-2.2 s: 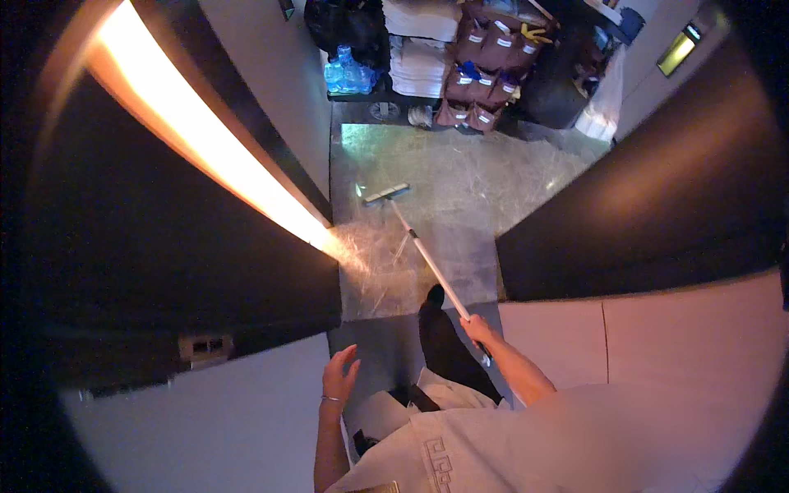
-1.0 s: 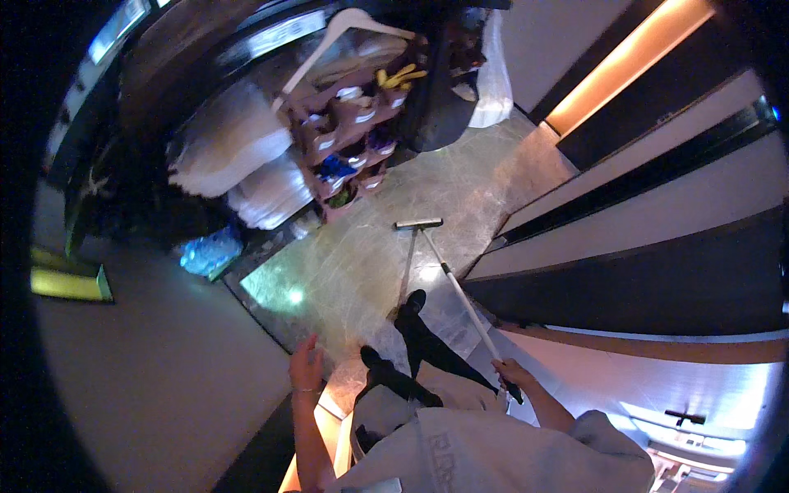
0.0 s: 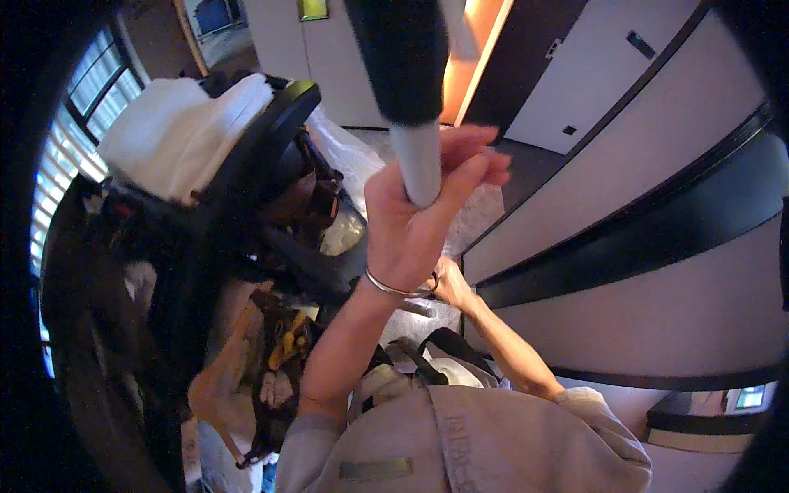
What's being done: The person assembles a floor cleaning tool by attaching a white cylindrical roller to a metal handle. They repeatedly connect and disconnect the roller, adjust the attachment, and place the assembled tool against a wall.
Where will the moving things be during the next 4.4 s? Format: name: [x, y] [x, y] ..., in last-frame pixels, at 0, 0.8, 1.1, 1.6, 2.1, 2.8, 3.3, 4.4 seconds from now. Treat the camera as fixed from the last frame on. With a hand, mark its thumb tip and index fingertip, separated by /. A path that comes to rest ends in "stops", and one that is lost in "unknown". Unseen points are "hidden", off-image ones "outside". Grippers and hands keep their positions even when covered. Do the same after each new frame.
long floor roller handle with dark frame: [419, 173] [488, 83] [505, 83] [509, 91] [503, 90] [448, 164] [464, 130] [450, 150]
white cylindrical roller: [393, 309] [379, 171] [387, 148] [393, 135] [389, 137] [379, 161] [429, 126] [405, 192]
left hand: [475, 163]/[481, 130] [376, 184]/[371, 188] [392, 133]/[388, 132] [396, 113]/[385, 98] [407, 113]/[368, 92] [407, 115]/[388, 98] [430, 141]/[417, 119] [455, 176]/[434, 160]
right hand: [415, 275]/[424, 266] [545, 19]/[539, 35] [575, 49]/[569, 62] [584, 73]/[577, 84] [571, 74]/[565, 86] [466, 180]/[462, 180] [452, 143]/[446, 141] [449, 187]/[435, 169]

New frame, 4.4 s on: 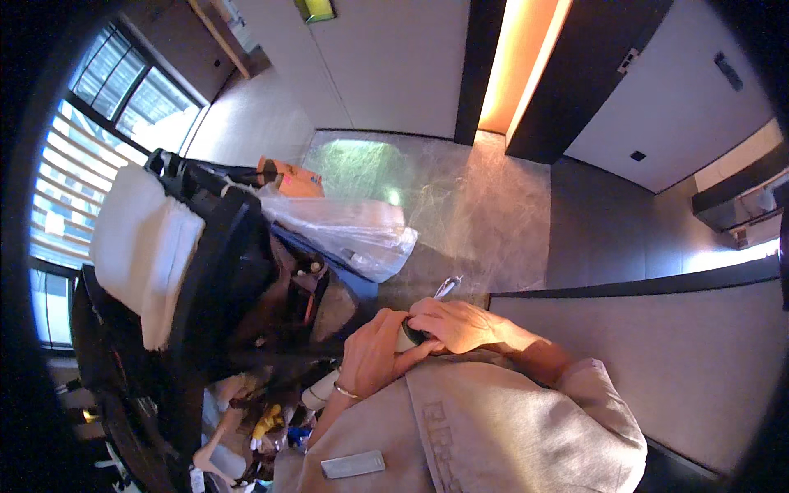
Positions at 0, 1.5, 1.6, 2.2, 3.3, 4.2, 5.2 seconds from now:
long floor roller handle with dark frame: [441, 292] hidden hidden hidden [430, 170] [446, 138] [400, 135]
white cylindrical roller: [357, 367] [461, 239] [473, 233] [476, 220] [470, 133] [472, 116] [475, 126]
dark round end cap: hidden [396, 283] [406, 278] [415, 265] [418, 124] [452, 118] [456, 135]
left hand: [430, 347]/[408, 319] [409, 297]/[381, 267] [417, 292]/[387, 262] [423, 278]/[396, 251] [416, 140]/[418, 112] [444, 130]/[453, 99] [465, 138]/[453, 120]
right hand: [428, 344]/[411, 324] [548, 167]/[528, 179] [556, 163]/[535, 175] [553, 150]/[534, 162] [460, 151]/[462, 133] [468, 123]/[451, 114] [473, 138]/[459, 139]

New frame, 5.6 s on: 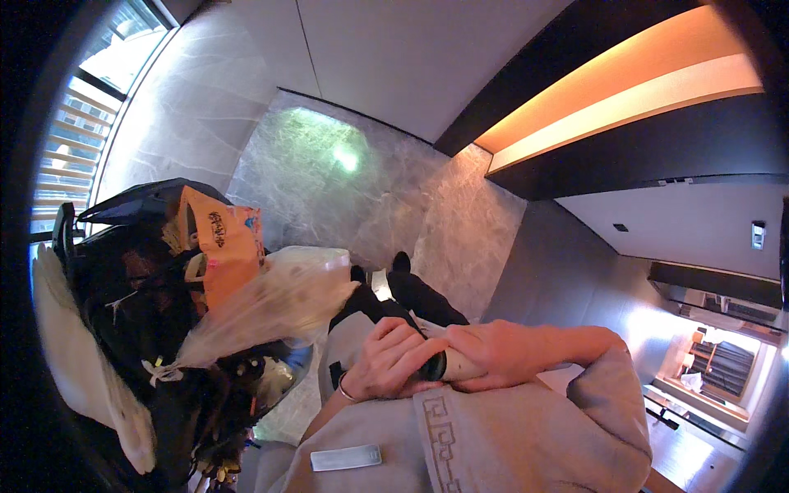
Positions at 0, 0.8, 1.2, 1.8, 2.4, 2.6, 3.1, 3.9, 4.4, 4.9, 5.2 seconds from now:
long floor roller handle with dark frame: [385, 293] [384, 293] [395, 297] [417, 301] [431, 292] [420, 277] [425, 290] [394, 312] [413, 299] [427, 240] [390, 184]
white cylindrical roller: [475, 364] [520, 329] [523, 314] [512, 292] [494, 279] [465, 249] [474, 258] [474, 313] [474, 312] [516, 245] [478, 184]
dark round end cap: [433, 365] [434, 349] [439, 360] [429, 346] [468, 352] [480, 354] [508, 357] hidden hidden hidden hidden
dark round end cap: hidden hidden hidden hidden hidden hidden [432, 167] [408, 251] [425, 302] [446, 297] [425, 209]
left hand: [446, 378]/[441, 338] [440, 380]/[431, 343] [432, 376]/[427, 348] [431, 366]/[415, 336] [419, 383]/[407, 365] [372, 271]/[385, 265] [426, 178]/[415, 160] [399, 241]/[421, 233] [414, 312]/[419, 286] [423, 310]/[423, 287] [393, 275]/[390, 249]
right hand: [458, 390]/[447, 347] [442, 368]/[432, 328] [442, 366]/[433, 337] [429, 358]/[432, 321] [441, 355]/[431, 349] [455, 348]/[438, 346] [526, 326]/[508, 318] [419, 299]/[432, 255] [455, 331]/[453, 286] [456, 287]/[449, 271] [426, 242]/[414, 230]

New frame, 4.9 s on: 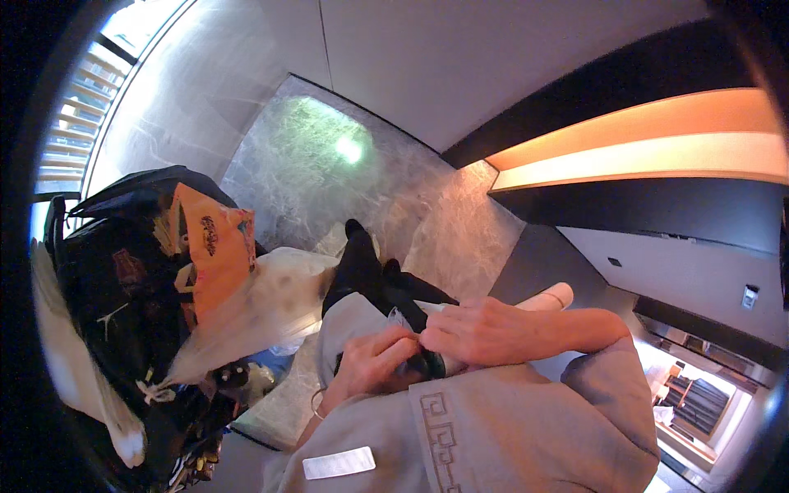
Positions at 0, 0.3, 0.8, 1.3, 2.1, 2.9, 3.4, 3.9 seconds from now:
long floor roller handle with dark frame: [425, 311] [395, 246] [426, 186] [396, 173] [376, 172] [269, 277] [229, 313] [214, 327]
white cylindrical roller: [512, 323] [487, 257] [431, 109] [437, 131] [411, 148] [333, 47] [302, 82] [298, 97]
dark round end cap: hidden hidden hidden [503, 185] [425, 193] [348, 50] [319, 93] [313, 112]
dark round end cap: [435, 362] [428, 285] [409, 114] hidden hidden hidden hidden hidden
left hand: [412, 367]/[415, 350] [387, 335]/[387, 312] [379, 229]/[373, 210] [317, 157]/[317, 159] [305, 160]/[302, 162] [241, 384]/[244, 375] [234, 402]/[227, 391] [252, 360]/[251, 347]
right hand: [447, 355]/[443, 341] [424, 312]/[414, 299] [404, 133]/[388, 125] [374, 76]/[365, 94] [403, 96]/[387, 110] [304, 24]/[297, 35] [268, 59]/[262, 73] [263, 72]/[258, 89]

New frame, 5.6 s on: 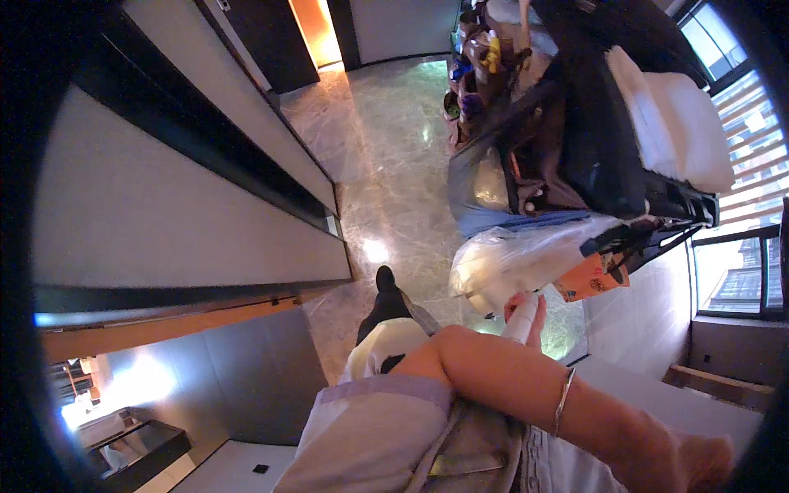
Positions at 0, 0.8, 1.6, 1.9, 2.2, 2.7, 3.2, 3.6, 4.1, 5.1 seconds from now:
white cylindrical roller: [520, 323] [440, 140] [400, 46] [401, 33] [415, 31] outside hidden hidden hidden outside
dark round end cap: hidden [399, 120] outside outside outside outside outside outside [427, 97] outside
dark round end cap: hidden hidden hidden hidden outside [454, 1] outside [374, 41] [392, 16] outside
right hand: [544, 293]/[528, 293] [444, 80]/[426, 84] outside outside outside outside outside [386, 39]/[390, 39] [433, 126]/[442, 123] outside

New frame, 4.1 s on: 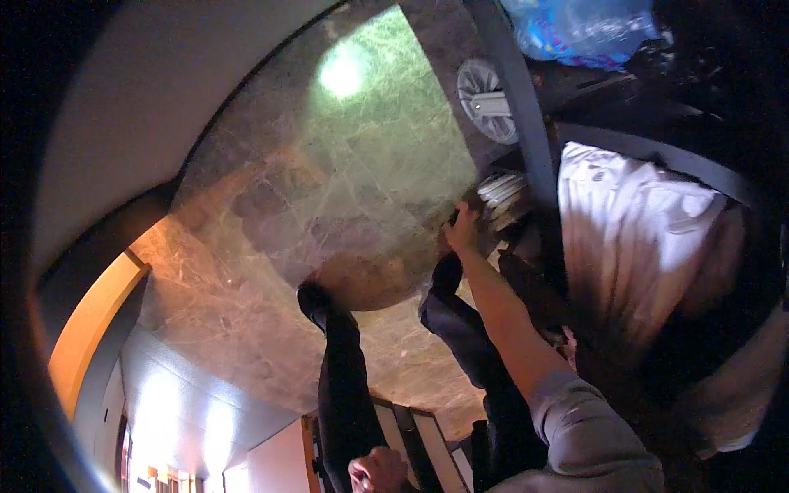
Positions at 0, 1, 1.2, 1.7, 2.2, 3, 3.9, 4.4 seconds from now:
dark round end cap: [454, 217] hidden hidden hidden hidden hidden outside outside

